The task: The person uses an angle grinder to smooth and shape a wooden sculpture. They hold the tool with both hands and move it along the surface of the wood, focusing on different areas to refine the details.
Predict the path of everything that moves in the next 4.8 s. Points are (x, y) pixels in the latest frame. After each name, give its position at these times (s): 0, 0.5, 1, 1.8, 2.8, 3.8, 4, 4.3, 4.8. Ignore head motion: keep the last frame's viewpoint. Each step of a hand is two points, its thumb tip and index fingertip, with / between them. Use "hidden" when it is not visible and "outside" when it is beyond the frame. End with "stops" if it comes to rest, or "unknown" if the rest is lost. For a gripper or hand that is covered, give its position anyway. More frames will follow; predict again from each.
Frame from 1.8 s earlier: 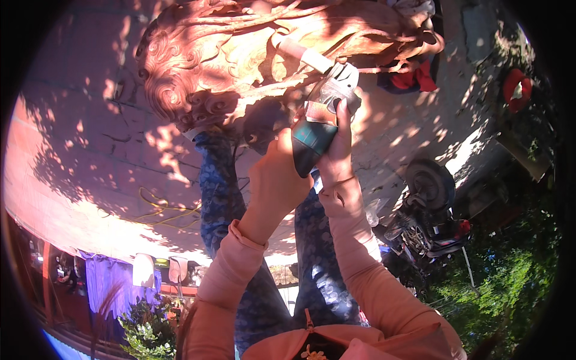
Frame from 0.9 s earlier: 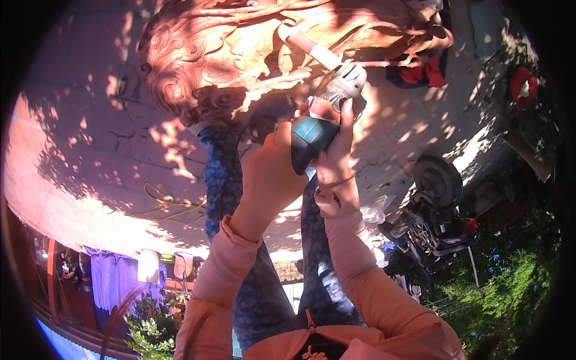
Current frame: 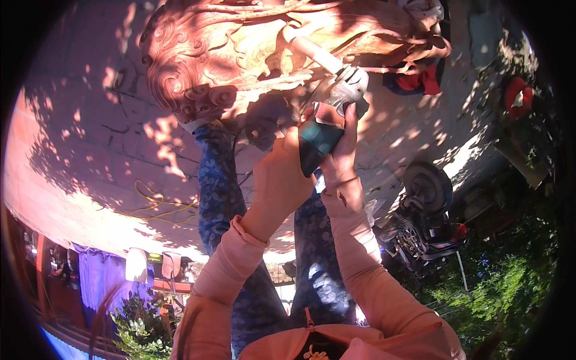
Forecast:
left hand: (304, 171)/(292, 127) (306, 166)/(295, 129) (287, 159)/(281, 120) (309, 166)/(300, 130) (317, 171)/(303, 127) (326, 159)/(311, 117) (324, 168)/(308, 126) (373, 154)/(345, 118) (384, 153)/(356, 124)
right hand: (357, 104)/(314, 106) (358, 103)/(318, 105) (344, 95)/(305, 90) (363, 106)/(326, 108) (375, 105)/(330, 101) (374, 93)/(335, 89) (369, 99)/(327, 98) (408, 83)/(365, 81) (390, 77)/(357, 85)

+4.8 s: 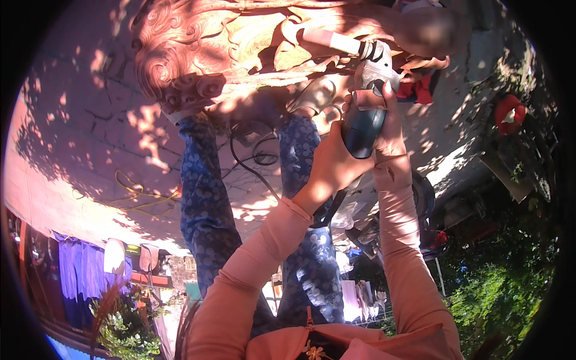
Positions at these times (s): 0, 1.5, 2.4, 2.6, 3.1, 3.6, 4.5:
left hand: (372, 159)/(345, 127) (357, 162)/(332, 123) (328, 170)/(306, 128) (332, 188)/(315, 145) (291, 221)/(300, 175) (237, 108)/(225, 61) (215, 85)/(221, 58)
right hand: (386, 83)/(350, 88) (384, 85)/(347, 82) (361, 93)/(321, 91) (376, 116)/(332, 110) (359, 171)/(316, 126) (223, 24)/(271, 36) (208, 19)/(245, 34)

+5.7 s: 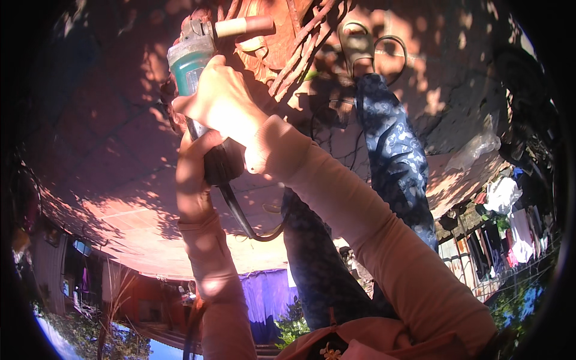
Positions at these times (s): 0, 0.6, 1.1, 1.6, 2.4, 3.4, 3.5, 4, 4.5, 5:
left hand: (217, 132)/(215, 108) (221, 128)/(216, 104) (259, 144)/(234, 122) (243, 133)/(227, 109) (240, 157)/(233, 133) (250, 160)/(231, 138) (246, 160)/(229, 140) (256, 154)/(237, 135) (257, 155)/(238, 137) (250, 155)/(236, 135)
right hand: (183, 108)/(218, 72) (184, 108)/(218, 72) (202, 116)/(237, 82) (188, 104)/(226, 71) (195, 133)/(228, 101) (196, 140)/(227, 106) (196, 141)/(224, 108) (204, 139)/(233, 102) stops

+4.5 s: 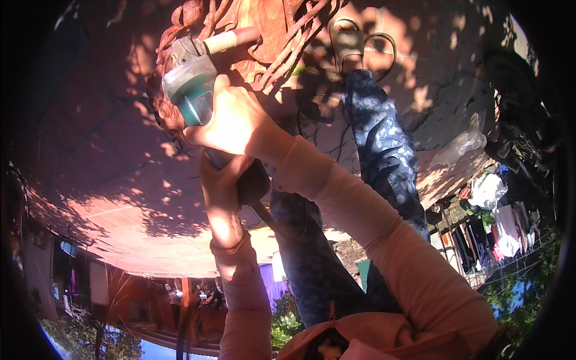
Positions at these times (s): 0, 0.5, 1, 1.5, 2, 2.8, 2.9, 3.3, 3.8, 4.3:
left hand: (246, 149)/(226, 130) (239, 149)/(225, 129) (223, 120)/(220, 101) (226, 159)/(217, 138) (275, 145)/(250, 126) (231, 117)/(233, 109) (226, 103)/(232, 100) (218, 123)/(220, 110) (205, 103)/(210, 93) (198, 97)/(201, 80)
right hand: (193, 132)/(224, 94) (189, 131)/(221, 95) (178, 93)/(214, 61) (179, 141)/(210, 106) (213, 120)/(239, 87) (184, 91)/(222, 67) (182, 83)/(218, 55) (179, 96)/(217, 75) (170, 67)/(213, 48) (166, 63)/(207, 37)

